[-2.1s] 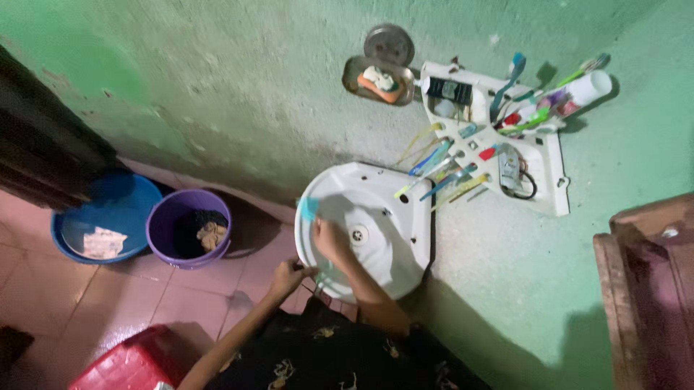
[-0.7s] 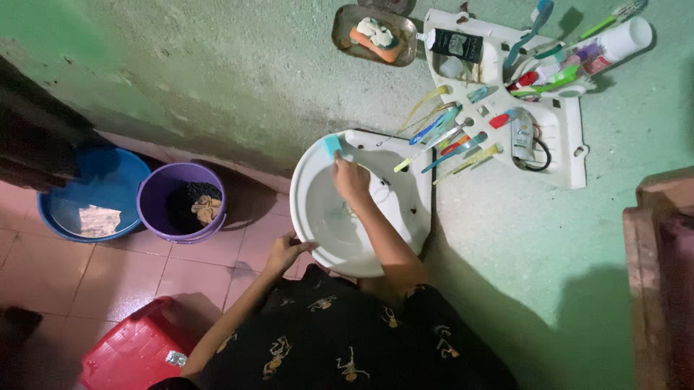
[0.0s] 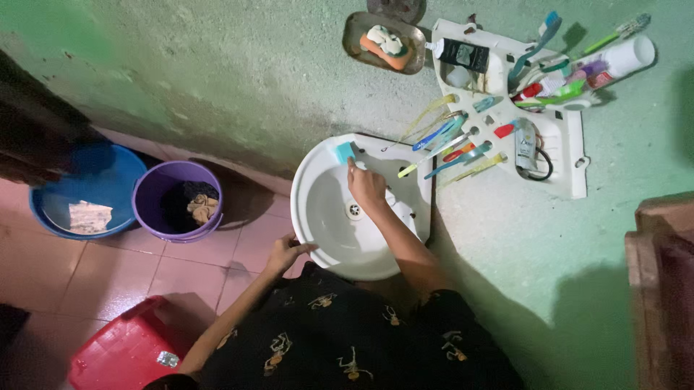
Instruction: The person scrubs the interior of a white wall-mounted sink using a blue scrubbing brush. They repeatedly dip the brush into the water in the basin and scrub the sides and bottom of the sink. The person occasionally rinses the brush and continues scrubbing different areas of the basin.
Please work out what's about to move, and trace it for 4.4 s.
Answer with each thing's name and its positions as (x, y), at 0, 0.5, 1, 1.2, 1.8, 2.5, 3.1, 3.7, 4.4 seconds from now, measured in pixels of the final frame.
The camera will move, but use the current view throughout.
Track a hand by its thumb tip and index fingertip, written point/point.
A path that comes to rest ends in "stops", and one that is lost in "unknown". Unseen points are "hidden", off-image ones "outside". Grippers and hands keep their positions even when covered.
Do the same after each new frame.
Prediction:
turquoise scrubbing brush: (351, 160) (351, 161) (350, 158) (354, 156) (399, 177) (366, 169) (342, 150) (344, 153) (374, 153)
right hand: (349, 171)/(350, 163) (349, 171)/(350, 160) (350, 164)/(349, 157) (352, 161)/(353, 161) (398, 184)/(399, 183) (365, 181)/(367, 175) (337, 151)/(343, 164) (339, 150)/(347, 160) (371, 153)/(384, 160)

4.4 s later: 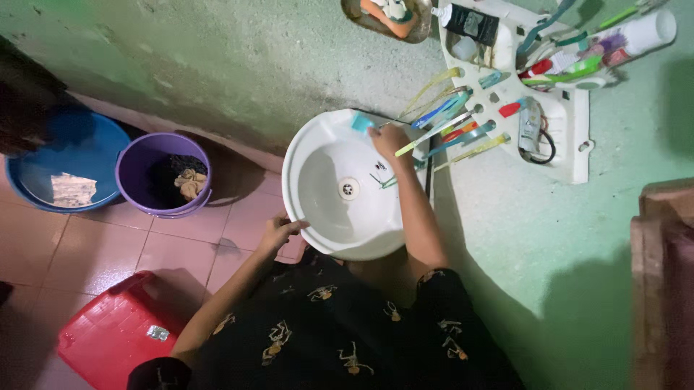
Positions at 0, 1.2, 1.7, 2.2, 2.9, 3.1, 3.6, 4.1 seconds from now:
turquoise scrubbing brush: (372, 130) (335, 124) (310, 164) (321, 219) (322, 215) (316, 219) (309, 186) (302, 169)
left hand: (304, 223)/(301, 218) (305, 223)/(304, 217) (308, 221)/(307, 216) (293, 238)/(286, 216) outside (92, 317)/(66, 319) (281, 255)/(289, 240) (293, 229)/(291, 202)
right hand: (369, 130)/(381, 138) (328, 121)/(336, 134) (309, 156)/(315, 178) (316, 216)/(318, 229) (320, 225)/(324, 211) (315, 220)/(314, 214) (310, 186)/(313, 188) (302, 167)/(306, 172)

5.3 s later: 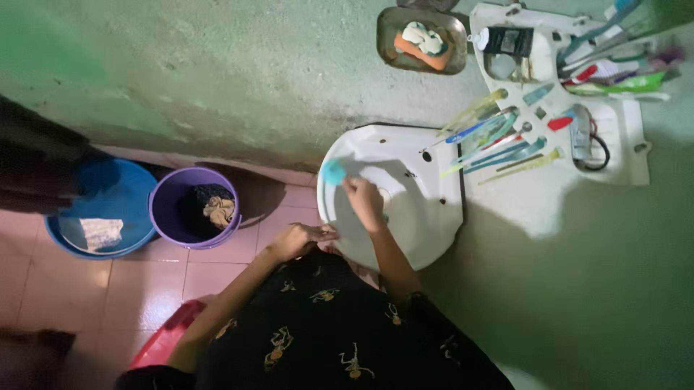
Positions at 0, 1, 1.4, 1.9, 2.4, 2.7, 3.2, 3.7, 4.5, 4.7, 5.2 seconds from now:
turquoise scrubbing brush: (345, 182) (345, 174) (353, 162) (338, 194) (350, 217) (357, 195) (356, 230) (385, 258) (386, 231) (402, 248) (383, 221)
left hand: (313, 242)/(338, 234) (319, 244)/(340, 240) (321, 247)/(340, 232) (327, 261)/(337, 235) (322, 258)/(345, 244) (324, 260)/(345, 254) (324, 265)/(345, 256) (324, 260)/(344, 252) (307, 299)/(309, 286) stops
right hand: (344, 178)/(351, 184) (343, 179)/(346, 180) (351, 167)/(354, 167) (339, 195)/(343, 196) (351, 218)/(353, 213) (359, 196)/(360, 199) (359, 226)/(355, 234) (393, 264)/(390, 255) (391, 229)/(386, 228) (407, 249)/(401, 245) (389, 221)/(384, 216)

